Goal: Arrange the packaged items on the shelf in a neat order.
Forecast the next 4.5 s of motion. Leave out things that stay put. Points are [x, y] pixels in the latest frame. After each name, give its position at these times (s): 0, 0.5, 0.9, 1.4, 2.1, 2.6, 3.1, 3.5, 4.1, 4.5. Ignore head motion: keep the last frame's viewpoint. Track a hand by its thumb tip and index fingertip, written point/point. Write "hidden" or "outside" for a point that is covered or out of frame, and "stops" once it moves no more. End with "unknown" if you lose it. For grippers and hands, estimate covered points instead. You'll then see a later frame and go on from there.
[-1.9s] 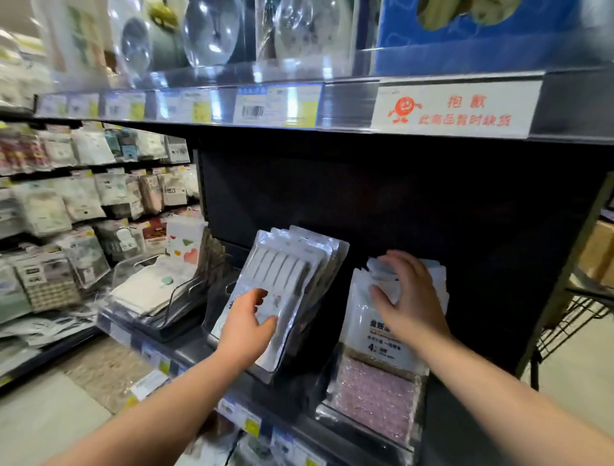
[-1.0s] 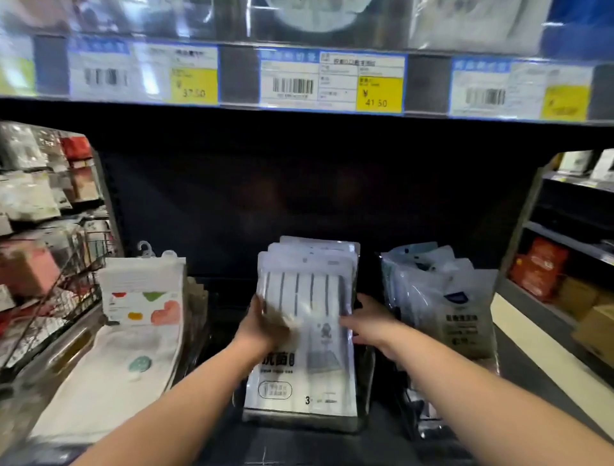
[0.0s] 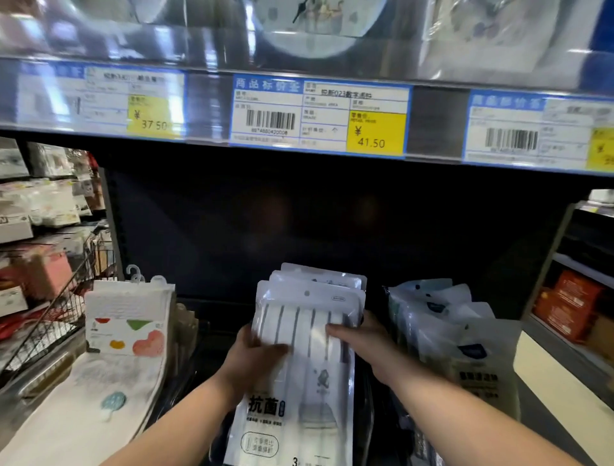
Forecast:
left hand: [287, 349]/[269, 336] [289, 310]/[282, 314] [294, 316]/[281, 309] [288, 322]/[274, 314] [286, 324]/[275, 308] [290, 339]/[275, 334] [290, 358]/[269, 360] [290, 329]/[287, 334] [295, 337]/[286, 338] [291, 340]/[291, 346]
right hand: [326, 329]/[338, 310] [335, 313]/[336, 300] [367, 265]/[346, 282] [345, 294]/[347, 298] [342, 275]/[333, 279] [336, 326]/[346, 302] [326, 346]/[346, 320] [317, 330]/[330, 315] [322, 340]/[335, 318] [326, 341]/[327, 331]

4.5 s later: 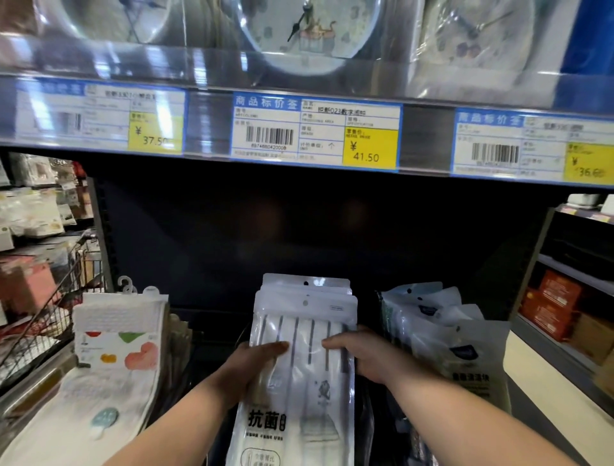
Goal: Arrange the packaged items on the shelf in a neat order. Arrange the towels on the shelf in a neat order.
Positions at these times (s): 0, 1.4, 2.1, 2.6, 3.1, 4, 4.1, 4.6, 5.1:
stack of white towels with mushroom patch: [110, 386] [110, 386] [110, 386] [120, 392] [138, 391] [135, 401] stops
left hand: [287, 347]/[287, 353] [278, 417]/[256, 364] outside/[158, 435] [69, 411]/[54, 343] [92, 367]/[92, 348] [84, 386]/[85, 364] [82, 387]/[88, 359] [87, 397]/[98, 364] [94, 380]/[100, 359]
right hand: [321, 347]/[322, 337] [310, 400]/[327, 352] outside/[237, 448] [100, 410]/[125, 362] [103, 374]/[159, 337] [145, 342]/[172, 308] [142, 348]/[157, 317] [164, 327]/[155, 321] [162, 326]/[155, 327]

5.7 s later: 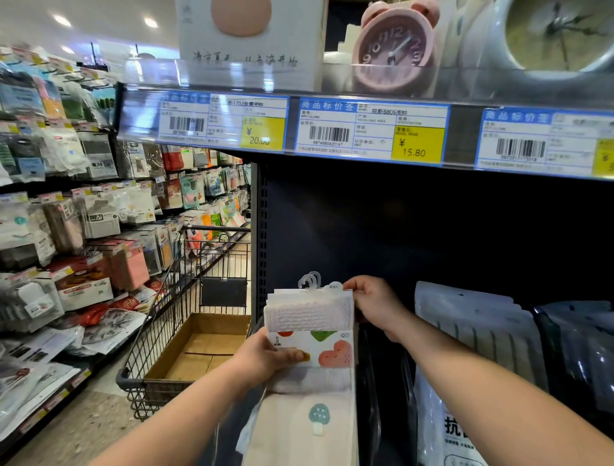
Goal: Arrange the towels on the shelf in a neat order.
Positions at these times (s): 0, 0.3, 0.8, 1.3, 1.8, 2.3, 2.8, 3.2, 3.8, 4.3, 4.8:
stack of white towels with mushroom patch: [308, 386] [304, 391] [308, 394] [305, 390] [316, 373] [313, 375] [315, 373] [314, 380] [311, 383] stops
left hand: [305, 355]/[301, 340] [300, 369]/[289, 340] [299, 380]/[298, 354] [296, 374]/[299, 356] [309, 348]/[313, 332] [313, 343]/[296, 310] [316, 303]/[297, 280] [310, 374]/[286, 373] [295, 410]/[279, 388] [294, 399]/[273, 379] [296, 343]/[295, 349]
right hand: [342, 292]/[336, 293] [334, 300]/[328, 302] [344, 330]/[343, 333] [341, 311]/[340, 309] [340, 291]/[337, 285] [363, 311]/[347, 294] [337, 348]/[324, 326] [324, 361]/[318, 352] [315, 402]/[324, 371] [327, 417]/[333, 383] [312, 415]/[331, 405]

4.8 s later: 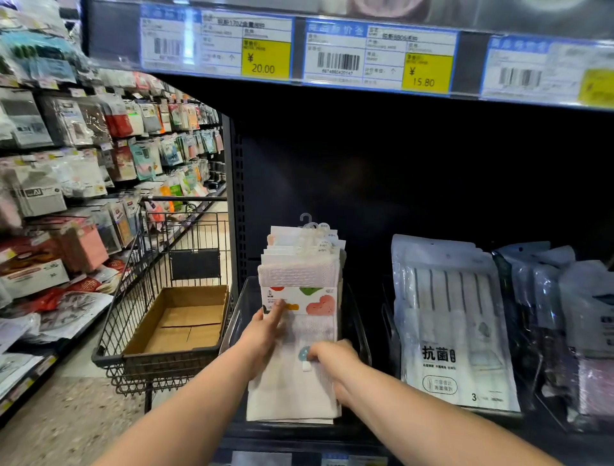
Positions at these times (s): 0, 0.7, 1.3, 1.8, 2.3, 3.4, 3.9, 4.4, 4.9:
left hand: [285, 298]/[283, 305] [290, 293]/[278, 320] [308, 282]/[289, 256] [292, 241]/[270, 240] [257, 226]/[292, 249] [284, 340]/[275, 338] [277, 358]/[278, 342] [304, 337]/[275, 307] [260, 223]/[291, 238]
right hand: [306, 360]/[321, 350] [295, 359]/[321, 343] [317, 287]/[314, 259] [322, 261]/[346, 235] [337, 225]/[313, 242] [300, 356]/[309, 355] [325, 364]/[321, 346] [311, 333]/[347, 295] [356, 225]/[326, 242]

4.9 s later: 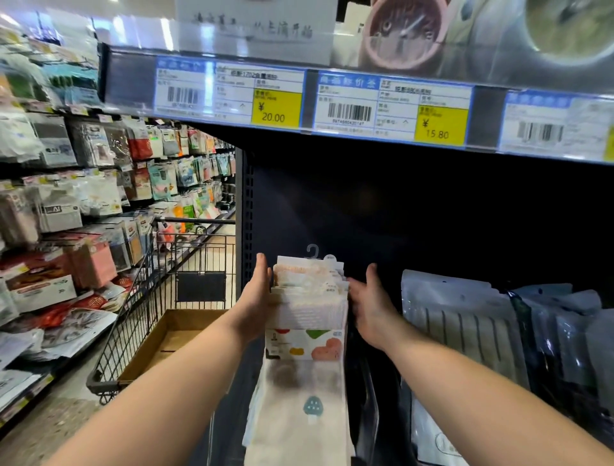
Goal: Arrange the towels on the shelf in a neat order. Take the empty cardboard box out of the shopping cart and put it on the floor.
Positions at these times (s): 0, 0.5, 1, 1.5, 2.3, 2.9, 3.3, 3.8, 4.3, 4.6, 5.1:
stack of white towels with mushroom patch: [304, 371] [305, 372] [305, 374] [303, 373] [308, 353] stops
left hand: [267, 255]/[298, 272] [275, 251]/[299, 275] [274, 304]/[281, 315] [280, 410]/[276, 380] [248, 446]/[237, 397] outside outside outside [71, 316]/[75, 299] [123, 311]/[132, 295] [177, 301]/[188, 294]
right hand: [366, 262]/[334, 276] [347, 257]/[328, 270] [339, 289]/[334, 292] [328, 428]/[333, 381] outside/[285, 419] outside outside outside/[29, 372] [110, 325]/[133, 309] [150, 324]/[171, 313] [170, 334]/[186, 345]

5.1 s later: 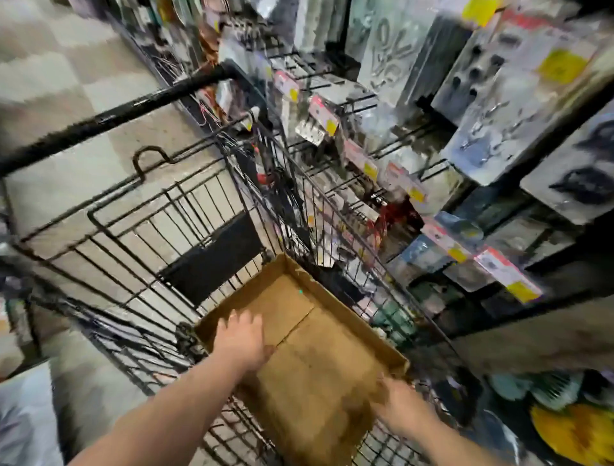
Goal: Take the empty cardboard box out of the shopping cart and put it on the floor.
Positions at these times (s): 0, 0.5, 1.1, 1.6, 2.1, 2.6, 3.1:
empty brown cardboard box: [302, 360] [299, 351] [297, 357] [301, 354] outside hidden hidden
left hand: [278, 341]/[262, 306] [245, 316]/[234, 288] [233, 308]/[220, 296] [215, 293]/[199, 277] outside/[375, 398] outside unknown
right hand: [359, 404]/[372, 381] [350, 420]/[360, 431] [364, 418]/[369, 419] [403, 431]/[402, 427] unknown

